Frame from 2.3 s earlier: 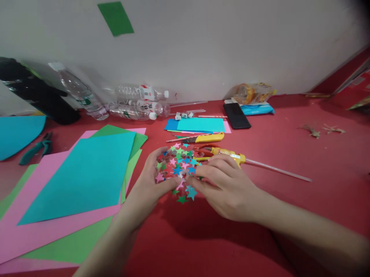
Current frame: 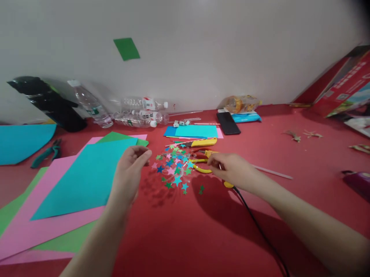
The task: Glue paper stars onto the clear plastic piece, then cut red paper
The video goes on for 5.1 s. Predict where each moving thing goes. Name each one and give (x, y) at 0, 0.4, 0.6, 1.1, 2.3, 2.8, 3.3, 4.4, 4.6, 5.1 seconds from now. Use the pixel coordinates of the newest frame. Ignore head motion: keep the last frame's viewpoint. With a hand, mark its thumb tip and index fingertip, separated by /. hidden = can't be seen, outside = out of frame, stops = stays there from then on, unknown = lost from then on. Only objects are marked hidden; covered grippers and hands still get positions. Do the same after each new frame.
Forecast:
light blue paper star: (185, 187) (185, 187) (185, 187) (185, 187) (185, 187) (185, 187) hidden (194, 197) (193, 199) (193, 194)
left hand: (154, 150)/(151, 152) (183, 208)/(181, 218) (188, 209)/(191, 210) (188, 200)/(187, 208) (191, 200)/(192, 193) (188, 196)/(188, 191) (189, 198)/(190, 192) (196, 201)/(194, 215) (191, 202)/(190, 217) (190, 193)/(185, 211)
right hand: (213, 169)/(209, 170) (197, 190)/(194, 192) (193, 189)/(189, 188) (195, 188)/(197, 191) (207, 185)/(210, 186) (198, 187)/(199, 187) (200, 188)/(201, 190) (204, 207)/(200, 205) (205, 207)/(198, 205) (211, 179)/(211, 180)

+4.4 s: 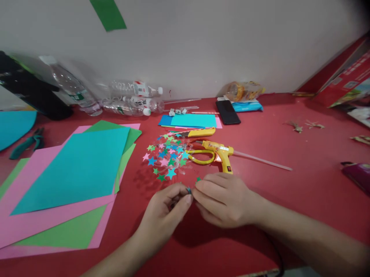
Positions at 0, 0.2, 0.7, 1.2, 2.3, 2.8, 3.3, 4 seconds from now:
yellow hot glue gun: (221, 151) (221, 151) (221, 151) (217, 148) (227, 165) (223, 167) stops
light blue paper star: (188, 191) (187, 193) (187, 188) (167, 153) (167, 160) stops
left hand: (191, 195)/(188, 210) (186, 196)/(184, 211) (184, 188)/(179, 207) (169, 156)/(169, 167) (166, 164)/(167, 177) (167, 166)/(169, 177) (167, 166)/(168, 180) (166, 166)/(167, 180)
right hand: (199, 201)/(195, 198) (200, 201)/(193, 199) (208, 172)/(208, 173) (217, 154)/(227, 161) (213, 178)/(206, 182) (210, 179)/(198, 176) (207, 179)/(194, 167) (208, 178)/(194, 167)

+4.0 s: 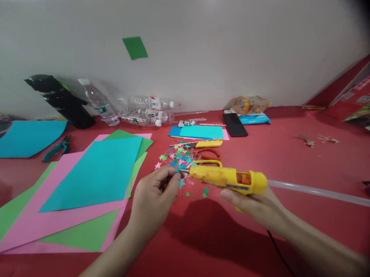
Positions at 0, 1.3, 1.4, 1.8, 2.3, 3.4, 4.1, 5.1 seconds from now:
yellow hot glue gun: (231, 179) (222, 163) stops
light blue paper star: (179, 171) (189, 177) (193, 183) (202, 201) (200, 187) (198, 188) (196, 187) (192, 183)
left hand: (178, 174)/(178, 188) (187, 181)/(190, 193) (191, 186)/(192, 198) (199, 202)/(194, 214) (187, 195)/(190, 188) (193, 196)/(199, 186) (193, 192)/(197, 190) (187, 184)/(192, 181)
right hand: (217, 189)/(203, 178) (219, 167)/(233, 180) (217, 171)/(224, 180) (210, 203)/(207, 207) (206, 188)/(208, 193) (205, 187)/(204, 193) (201, 185)/(200, 189) (202, 184)/(198, 186)

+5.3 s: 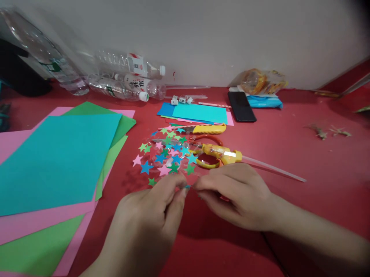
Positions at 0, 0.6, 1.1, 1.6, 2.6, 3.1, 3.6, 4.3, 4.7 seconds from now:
light blue paper star: (187, 186) (184, 184) (185, 182) (188, 185) (190, 182) hidden hidden (191, 183) (161, 185)
left hand: (180, 190)/(186, 185) (181, 187)/(183, 189) (177, 188)/(182, 182) (181, 190)/(187, 184) (144, 157)/(146, 148) unknown
right hand: (202, 191)/(199, 194) (203, 190)/(201, 194) (202, 187)/(196, 187) (192, 185)/(191, 189) (204, 189)/(197, 188) (199, 189)/(197, 185) (211, 175)/(202, 172) (206, 163)/(194, 142) (200, 173)/(188, 150)

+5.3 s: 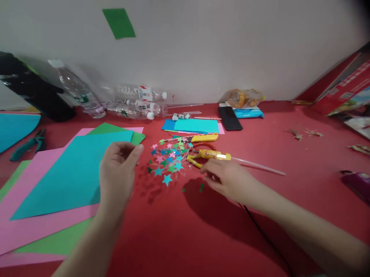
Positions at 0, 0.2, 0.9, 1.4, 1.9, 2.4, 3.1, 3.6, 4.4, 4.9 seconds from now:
yellow hot glue gun: (218, 156) (218, 156) (218, 156) (218, 156) (218, 156) (218, 156) (218, 156) (216, 155) (235, 181) (235, 181)
small green paper star: (202, 186) (202, 186) (202, 186) (201, 185) (204, 185) (208, 186) (205, 190) (159, 160) (178, 171) (178, 172)
left hand: (145, 147)/(139, 148) (157, 154)/(153, 159) (161, 166)/(161, 176) (201, 201)/(200, 194) (203, 181)/(200, 193) (206, 189)/(204, 199) (201, 191)/(200, 193) (159, 161)/(158, 163) (176, 173)/(177, 176) (177, 174)/(179, 178)
right hand: (207, 176)/(204, 178) (206, 185)/(209, 188) (201, 177)/(204, 180) (200, 178)/(205, 180) (211, 188)/(205, 189) (209, 188)/(213, 194) (211, 174)/(218, 181) (219, 159)/(224, 162) (221, 191)/(205, 180) (221, 192)/(203, 177)

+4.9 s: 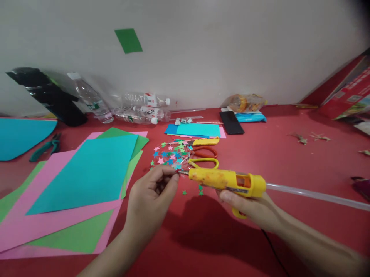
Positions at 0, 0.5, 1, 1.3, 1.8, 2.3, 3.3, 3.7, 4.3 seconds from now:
yellow hot glue gun: (230, 182) (230, 182) (231, 182) (231, 182) (231, 184) (230, 156) (218, 161) stops
small green paper star: (177, 172) (178, 172) (178, 172) (178, 172) (178, 172) (173, 168) (191, 190) (191, 189) (180, 189)
left hand: (177, 175)/(179, 179) (177, 175)/(178, 179) (175, 176)/(178, 179) (175, 176)/(177, 179) (174, 177)/(177, 178) (172, 171)/(172, 175) (185, 194)/(184, 202) (179, 185)/(181, 193) (171, 189)/(178, 179)
right hand: (218, 193)/(201, 178) (217, 193)/(205, 186) (216, 193)/(200, 178) (217, 194)/(200, 178) (215, 198)/(204, 180) (221, 166)/(223, 173) (198, 196)/(194, 200) (198, 188)/(196, 194) (183, 184)/(186, 189)

